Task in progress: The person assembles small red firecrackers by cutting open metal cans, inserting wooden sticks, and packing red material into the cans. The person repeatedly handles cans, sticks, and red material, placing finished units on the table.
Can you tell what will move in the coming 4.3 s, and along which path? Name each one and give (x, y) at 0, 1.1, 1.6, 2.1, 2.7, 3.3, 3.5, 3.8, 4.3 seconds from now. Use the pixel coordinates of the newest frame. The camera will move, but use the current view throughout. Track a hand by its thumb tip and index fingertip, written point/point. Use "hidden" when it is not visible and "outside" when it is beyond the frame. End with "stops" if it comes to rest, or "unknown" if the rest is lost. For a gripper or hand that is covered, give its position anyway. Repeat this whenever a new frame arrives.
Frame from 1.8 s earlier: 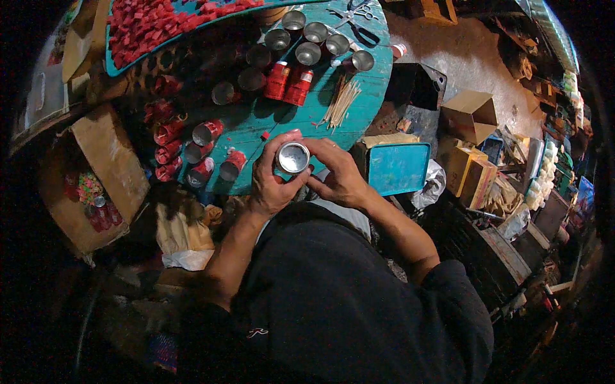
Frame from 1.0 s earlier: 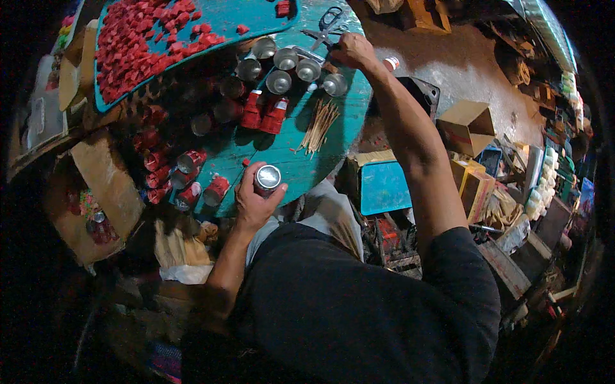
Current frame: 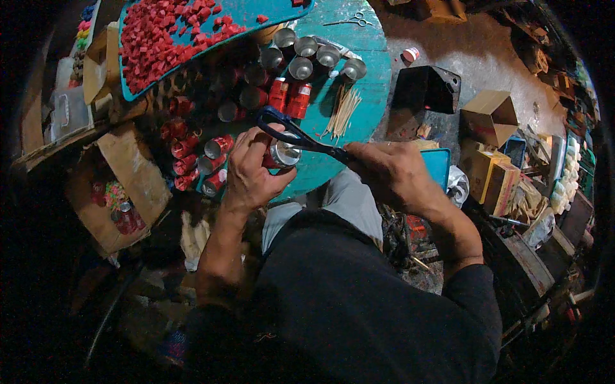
red soda can with top cut off: (283, 154) (275, 163) (287, 163) (281, 166) (299, 183) (283, 173) (275, 181) (276, 184) (279, 187)
large dark-blue-handled scissors: (307, 141) (298, 162) (399, 38) (354, 40) stops
thin pale wick stick: hidden hidden hidden hidden (343, 121) (310, 175) (299, 189) (295, 186) (290, 189)
left hand: (290, 164)/(281, 131) (277, 183)/(275, 147) (294, 181)/(300, 145) (294, 179)/(289, 149) (309, 194)/(303, 168) (289, 182)/(283, 152) (282, 187)/(277, 159) stops
right hand: (360, 169)/(351, 151) (346, 179)/(333, 161) (403, 70)/(404, 63) (372, 52)/(375, 45) (346, 117)/(352, 120) (335, 198)/(327, 178) (326, 200)/(317, 192) (320, 206)/(312, 186) (307, 211)/(302, 193)

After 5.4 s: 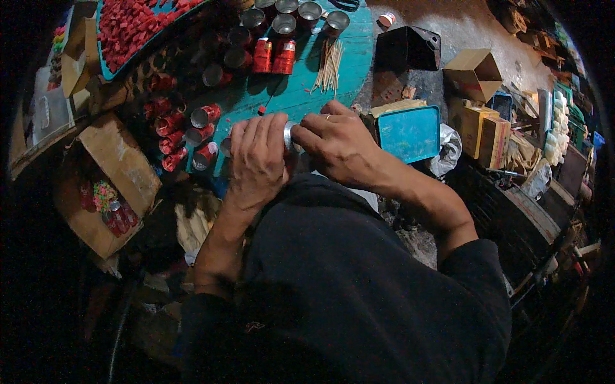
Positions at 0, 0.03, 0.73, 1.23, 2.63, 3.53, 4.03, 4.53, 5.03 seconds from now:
red soda can with top cut off: (286, 137) (286, 137) (290, 136) (280, 125) (272, 109) (260, 132) (256, 138) (257, 132) (272, 140)
large dark-blue-handled scissors: (342, 4) (342, 4) (342, 4) (342, 4) (359, 83) (343, 110) (336, 134) (320, 109) (322, 111)
thin pale wick stick: hidden hidden (298, 125) (318, 78) (310, 76) stops
left hand: (280, 145)/(284, 115) (281, 146)/(283, 115) (302, 147)/(286, 105) (294, 131)/(272, 104) (276, 122)/(275, 76) (262, 147)/(264, 100) (266, 162)/(264, 111) (256, 147)/(261, 106) (270, 154)/(275, 119)
right hand: (308, 150)/(300, 139) (307, 151)/(299, 139) (305, 128)/(304, 114) (317, 81)/(324, 81) (376, 110)/(365, 96) (360, 131)/(346, 119) (366, 137)/(327, 108) (343, 135)/(343, 125) (346, 131)/(355, 121)

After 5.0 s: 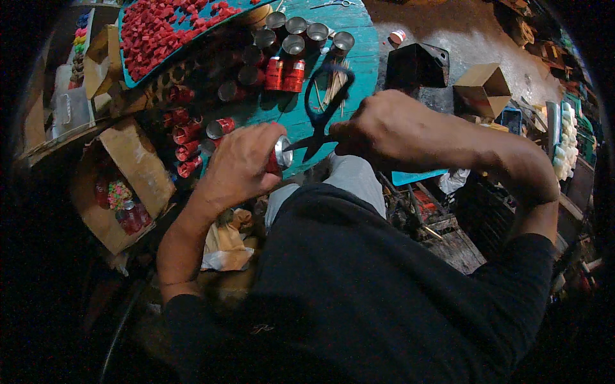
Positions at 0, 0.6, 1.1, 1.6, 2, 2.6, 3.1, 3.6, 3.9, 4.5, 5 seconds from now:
red soda can with top cut off: (279, 155) (267, 116) (279, 116) (281, 140) (272, 143) (274, 149) (277, 144) (277, 144) (294, 163) (292, 167) (281, 164)
large dark-blue-handled scissors: (320, 130) (380, 13) (343, 18) stops
thin pale wick stick: (316, 94) (316, 94) (316, 94) (310, 90) (303, 129) (278, 154) (280, 145) (289, 139) (292, 118) (305, 130) (318, 184)
left hand: (276, 168)/(281, 136) (290, 121)/(269, 91) (301, 121)/(272, 92) (297, 146)/(277, 122) (286, 153)/(266, 125) (282, 156)/(270, 130) (277, 151)/(274, 124) (281, 159)/(274, 126) (306, 185)/(307, 143) (299, 182)/(293, 145) (292, 174)/(279, 137)
right hand: (343, 148)/(353, 139) (390, 30)/(385, 40) (358, 16)/(364, 17) (313, 99)/(319, 101) (310, 129)/(309, 119) (305, 161)/(297, 150) (304, 154)/(296, 140) (310, 135)/(305, 124) (320, 107)/(320, 103) (303, 134)/(302, 128) (308, 179)/(307, 163)

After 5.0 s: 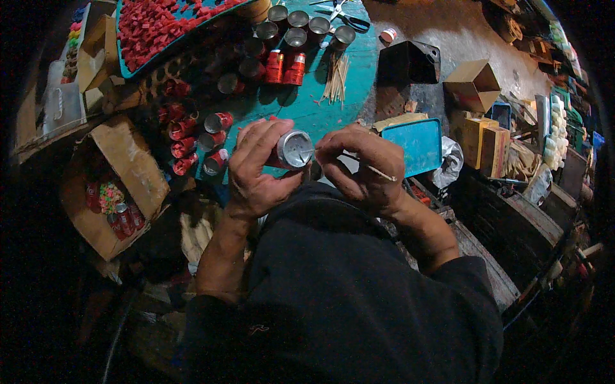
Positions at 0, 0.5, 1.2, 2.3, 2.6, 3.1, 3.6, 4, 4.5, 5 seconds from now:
red soda can with top cut off: (290, 150) (292, 150) (293, 144) (294, 144) (293, 141) (308, 125) (301, 120) (301, 118) (293, 124) (287, 135)
thin pale wick stick: (348, 156) (348, 160) (336, 143) (290, 145) hidden hidden hidden hidden hidden hidden
left hand: (300, 162)/(290, 122) (302, 162)/(291, 122) (299, 160)/(295, 120) (309, 158)/(294, 118) (310, 141)/(296, 119) (299, 108)/(301, 120) (299, 129)/(294, 116) (301, 132)/(297, 127) (294, 135)/(287, 133) (279, 153)/(281, 139)
right hand: (321, 163)/(323, 145) (321, 159)/(324, 148) (313, 148)/(314, 139) (309, 140)/(312, 131) (315, 147)/(305, 123) (311, 119)/(306, 115) (301, 107)/(301, 110) (300, 108)/(300, 110) (308, 120)/(302, 113) (296, 131)/(298, 117)

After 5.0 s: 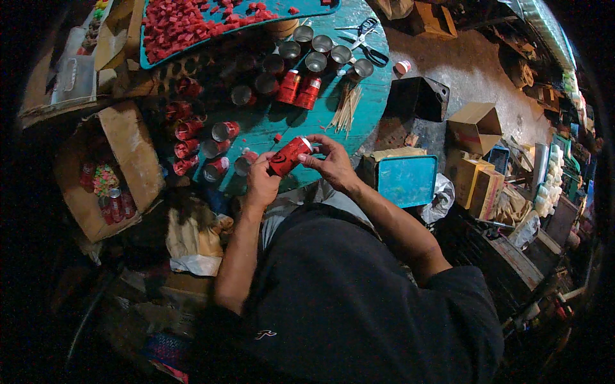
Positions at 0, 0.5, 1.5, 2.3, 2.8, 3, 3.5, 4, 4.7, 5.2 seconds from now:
red soda can with top cut off: (289, 156) (292, 151) (305, 134) (306, 132) (310, 134) (312, 134) (313, 134) (309, 135) stops
handful of red wax chunks: hidden hidden hidden hidden hidden hidden hidden (337, 114) (327, 123) (334, 118)
left hand: (278, 172)/(283, 159) (275, 167)/(276, 151) (300, 140)/(302, 133) (307, 135)/(306, 127) (310, 140)/(308, 133) (310, 138)/(307, 131) (311, 140)/(311, 131) (304, 138)/(306, 129) (297, 137)/(304, 127) (302, 136)/(305, 129)
right hand: (299, 155)/(303, 141) (304, 143)/(305, 134) (313, 133)/(315, 127) (304, 51)/(315, 35) outside outside outside (353, 92)/(336, 91) (340, 109)/(327, 111) (344, 103)/(335, 106)

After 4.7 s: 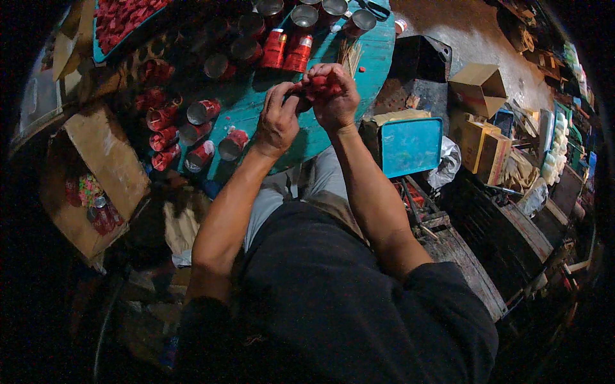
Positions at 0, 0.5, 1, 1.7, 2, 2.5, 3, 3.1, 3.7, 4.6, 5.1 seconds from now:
red soda can with top cut off: (302, 99) (303, 98) (300, 96) (306, 98) (308, 96) (310, 97) (310, 98) (309, 98) (308, 93) (311, 92) (315, 93)
handful of red wax chunks: (324, 87) (332, 81) (339, 86) (335, 104) (332, 102) (331, 102) (329, 98) (327, 98) (307, 95) (312, 95) (315, 94)
left hand: (290, 107)/(296, 95) (296, 105)/(298, 97) (299, 113)/(283, 81) (305, 111)/(305, 95) (305, 106)/(309, 94) (305, 99)/(310, 92) (300, 98)/(306, 88) (300, 98)/(303, 88) (307, 108)/(301, 73) (310, 93)/(312, 87) (305, 96)/(307, 85)
right hand: (339, 69)/(323, 72) (344, 62)/(332, 65) (359, 63)/(346, 70) (355, 82)/(339, 87) (355, 81)/(339, 85) (359, 82)/(343, 85) (350, 82)/(334, 82) (348, 80)/(333, 82) (342, 86)/(337, 88) (323, 93)/(323, 88) (318, 96)/(318, 91)

